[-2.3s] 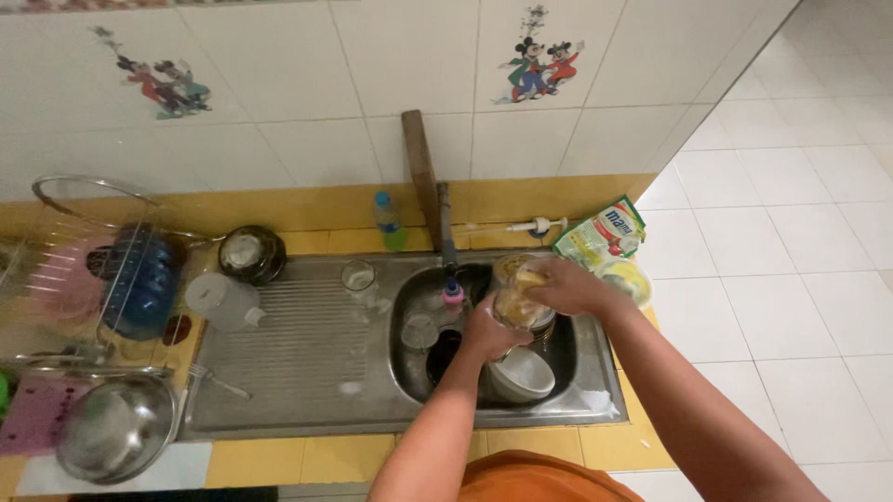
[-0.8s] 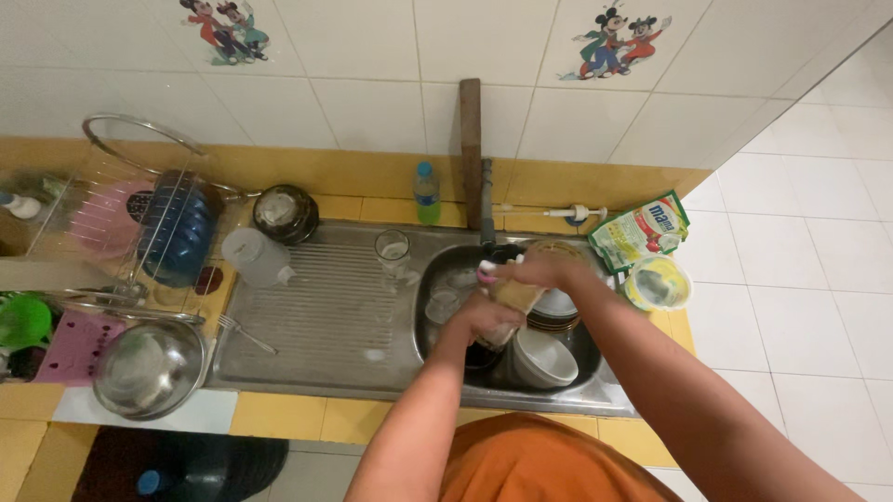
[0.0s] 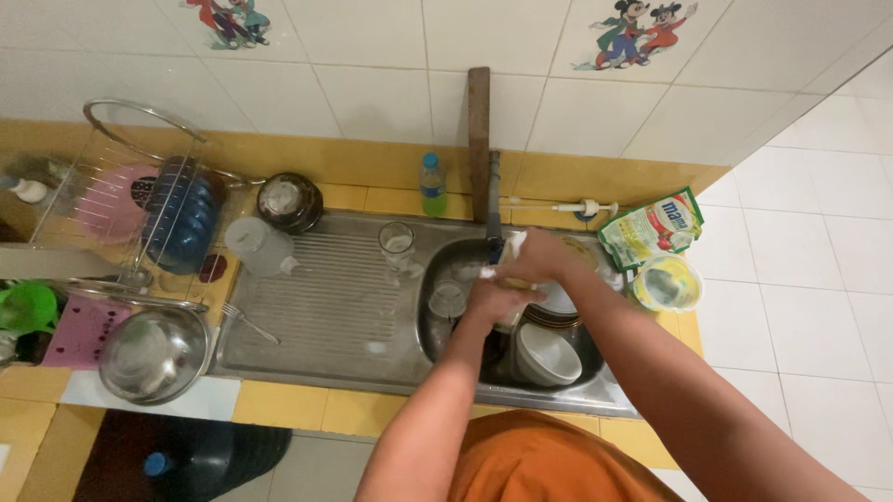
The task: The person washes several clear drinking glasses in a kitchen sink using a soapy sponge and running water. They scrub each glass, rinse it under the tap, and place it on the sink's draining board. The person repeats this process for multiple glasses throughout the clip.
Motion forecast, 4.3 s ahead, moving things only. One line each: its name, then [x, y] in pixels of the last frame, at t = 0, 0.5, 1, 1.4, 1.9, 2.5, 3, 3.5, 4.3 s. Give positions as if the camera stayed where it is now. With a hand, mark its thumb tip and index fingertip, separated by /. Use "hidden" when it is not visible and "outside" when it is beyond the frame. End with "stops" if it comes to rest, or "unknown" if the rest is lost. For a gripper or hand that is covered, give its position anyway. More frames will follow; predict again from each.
tall clear drinking glass: [509, 303] [504, 280] [509, 295] [522, 285] [509, 296] [511, 308] [535, 304] [522, 313] [488, 278]
yellow soapy sponge: [516, 280] [509, 273] [517, 275] [528, 274] [519, 267] [514, 276] [543, 280] [534, 292] [580, 203]
left hand: [537, 300]/[517, 289] [526, 301]/[498, 262] [523, 308]/[520, 286] [534, 307]/[513, 260] [530, 285]/[534, 287] [522, 290]/[535, 287] [528, 256]/[555, 287] [549, 321]/[515, 289] [502, 254]/[502, 254]
right hand: [493, 275]/[529, 257] [484, 244]/[524, 259] [491, 248]/[526, 255] [496, 262]/[508, 269] [492, 267]/[507, 255] [492, 267]/[498, 262] [526, 241]/[531, 245] [493, 279]/[486, 290] [575, 204]/[584, 200]

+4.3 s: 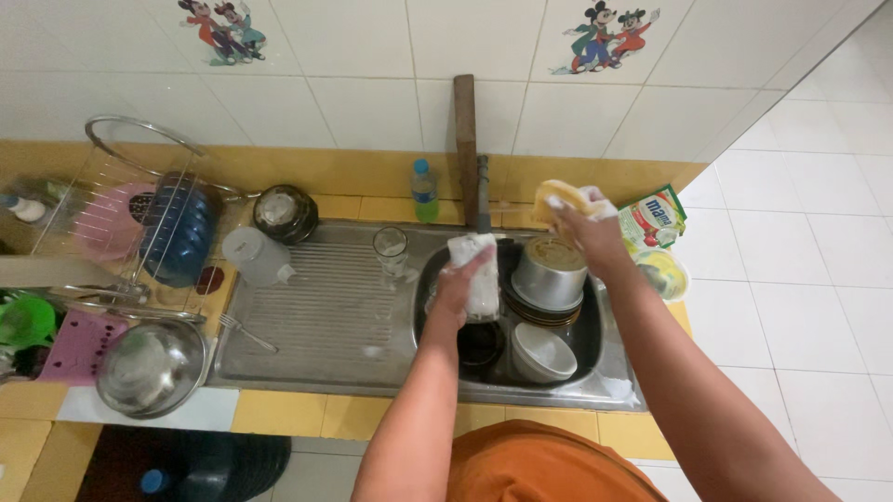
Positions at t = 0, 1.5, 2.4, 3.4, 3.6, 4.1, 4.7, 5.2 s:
tall clear drinking glass: [477, 276] [505, 274] [518, 274] [512, 269] [506, 265] [531, 266] [528, 266] [536, 256]
yellow soapy sponge: [560, 201] [511, 249] [544, 238] [535, 245] [515, 249] [545, 226] [538, 223] [554, 218]
left hand: [489, 252]/[490, 253] [480, 231]/[510, 242] [502, 214]/[536, 224] [502, 218]/[527, 227] [484, 220]/[523, 226] [512, 223]/[537, 232] [513, 208]/[546, 213] [519, 196]/[554, 207]
right hand: [555, 201]/[564, 198] [506, 261]/[514, 230] [537, 227]/[531, 218] [527, 254]/[530, 228] [498, 267]/[502, 235] [532, 211]/[534, 207] [517, 223]/[533, 204] [539, 222]/[551, 202]

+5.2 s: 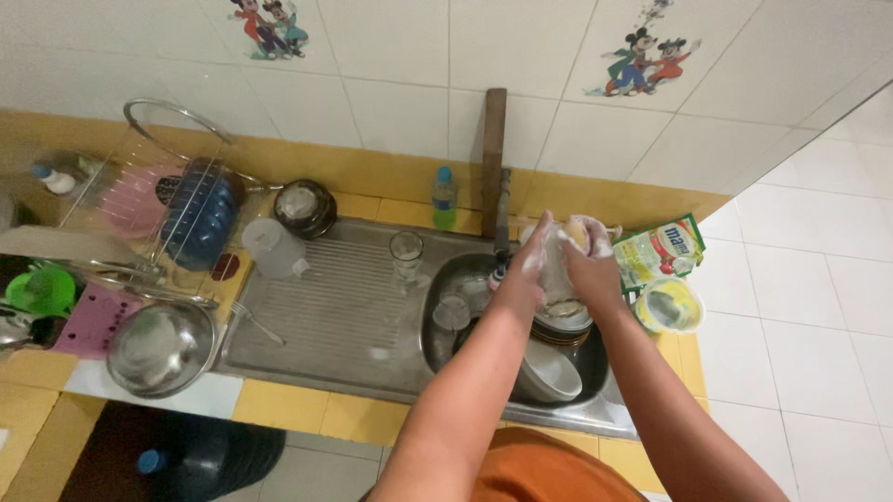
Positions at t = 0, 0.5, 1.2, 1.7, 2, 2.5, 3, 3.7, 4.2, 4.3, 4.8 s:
tall clear drinking glass: [555, 271] [557, 254] [557, 262] [553, 255] [546, 256] [545, 259] [555, 256] [566, 264] [543, 256] [531, 245] [542, 231]
yellow soapy sponge: [578, 234] [631, 241] [574, 217] [572, 228] [571, 231] [573, 236] [577, 235] [572, 219] [549, 237] [551, 235] [573, 270]
left hand: [546, 209]/[578, 224] [559, 207]/[566, 216] [548, 204]/[555, 224] [543, 212]/[550, 224] [515, 208]/[529, 222] [537, 211]/[559, 219] [521, 215]/[548, 221] [562, 203]/[567, 215] [538, 208]/[557, 217] [535, 201]/[553, 206] [557, 205]/[528, 194]
right hand: [563, 237]/[576, 219] [662, 229]/[641, 220] [557, 199]/[562, 206] [562, 204]/[551, 222] [558, 208]/[563, 225] [555, 220]/[558, 227] [562, 210]/[563, 214] [547, 217]/[572, 209] [523, 241]/[551, 226] [527, 239]/[550, 221] [581, 230]/[558, 222]

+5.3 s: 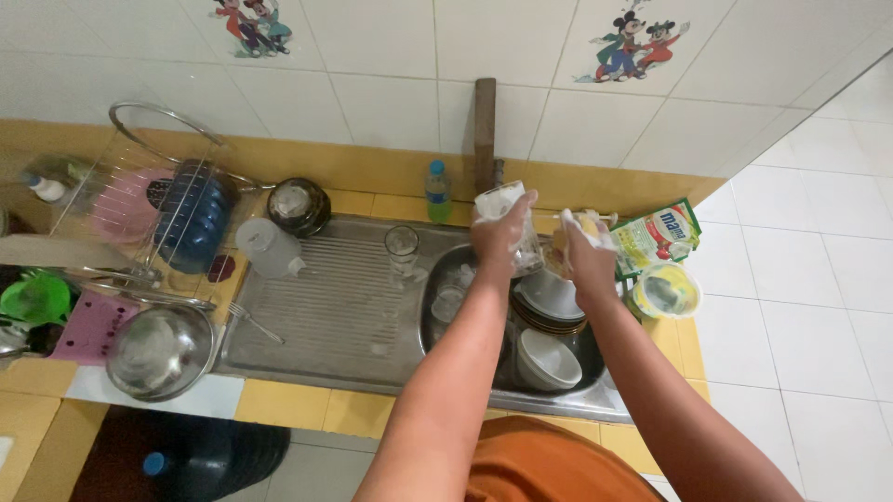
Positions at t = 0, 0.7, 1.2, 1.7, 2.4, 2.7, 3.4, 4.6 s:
tall clear drinking glass: [511, 227] [530, 240] [538, 252] [548, 255] [547, 252] [545, 247] [553, 255] [565, 279]
yellow soapy sponge: [579, 234] [549, 227] [556, 209] [568, 204] [550, 205] [542, 195] [555, 209] [554, 228]
left hand: [529, 197]/[507, 204] [526, 188]/[545, 197] [529, 200]/[559, 220] [537, 203]/[560, 229] [534, 207]/[557, 229] [527, 203]/[555, 222] [535, 211]/[560, 228] [550, 230]/[570, 248]
right hand: [570, 223]/[573, 219] [534, 227]/[549, 202] [539, 204]/[539, 195] [551, 203]/[559, 194] [528, 207]/[532, 199] [523, 200]/[528, 192] [529, 211]/[546, 210] [529, 235]/[542, 233]

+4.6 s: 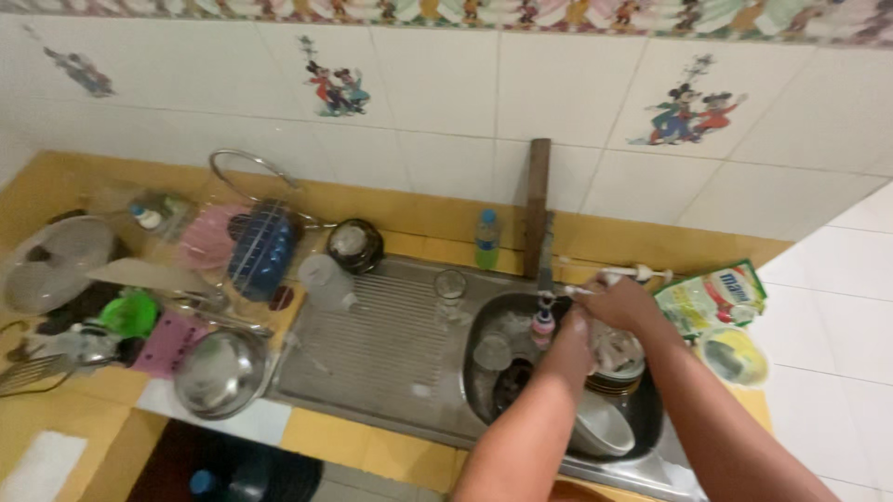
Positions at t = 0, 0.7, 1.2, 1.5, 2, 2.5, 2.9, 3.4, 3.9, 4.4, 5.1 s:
tall clear drinking glass: [610, 339] [599, 340] [599, 337] [594, 333] [585, 321] [602, 309] [598, 318] [597, 317] [576, 288] [595, 282] [605, 310]
yellow soapy sponge: [600, 287] [588, 287] [588, 284] [589, 285] [589, 281] [620, 265] [612, 271] [615, 271] [637, 299] [613, 338] [641, 309]
left hand: [595, 288]/[616, 307] [577, 287]/[598, 304] [575, 284]/[596, 300] [570, 278]/[594, 293] [573, 270]/[602, 280] [593, 263]/[619, 279] [587, 268]/[611, 285] [585, 267]/[601, 286] [577, 255]/[582, 269] [627, 272]/[586, 244] [619, 273]/[628, 286]
right hand: [574, 293]/[587, 291] [562, 292]/[581, 289] [564, 288]/[583, 283] [563, 289]/[577, 280] [561, 287]/[574, 279] [593, 261]/[607, 258] [594, 261]/[594, 261] [603, 255]/[600, 248] [622, 281]/[622, 281] [612, 289]/[590, 290] [645, 274]/[622, 273]

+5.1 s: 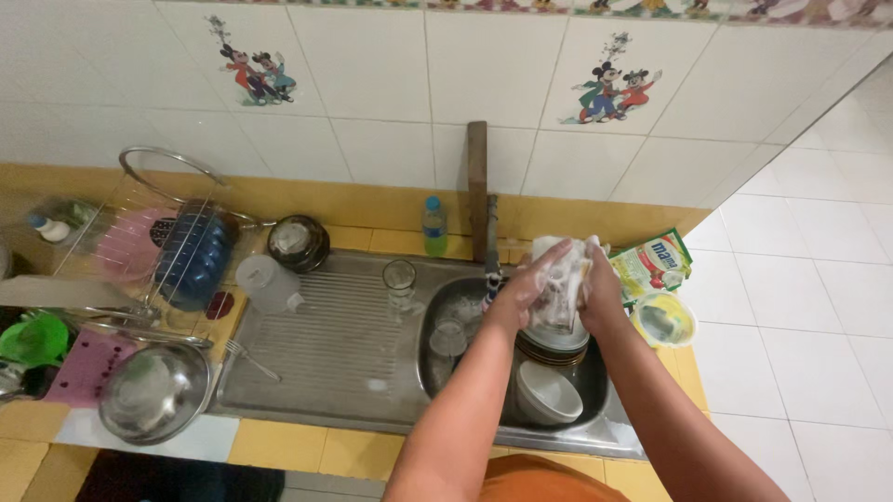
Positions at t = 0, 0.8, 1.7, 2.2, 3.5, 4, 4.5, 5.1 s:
tall clear drinking glass: [555, 280] [563, 285] [596, 267] [622, 289] [527, 329] [444, 342] [403, 322] [401, 320]
yellow soapy sponge: [586, 276] [573, 256] [589, 325] [654, 311] stops
left hand: [566, 243]/[577, 256] [537, 254]/[559, 261] [625, 265]/[593, 233] [640, 311]/[613, 269] [541, 331]/[516, 304] [435, 348]/[426, 350] [403, 333]/[399, 337] [399, 327]/[388, 331]
right hand: [592, 242]/[571, 243] [554, 253]/[560, 229] [592, 273]/[572, 274] [657, 283]/[648, 299] [541, 326]/[541, 336] [447, 352]/[458, 356] [449, 341]/[451, 335] [451, 354]/[456, 348]

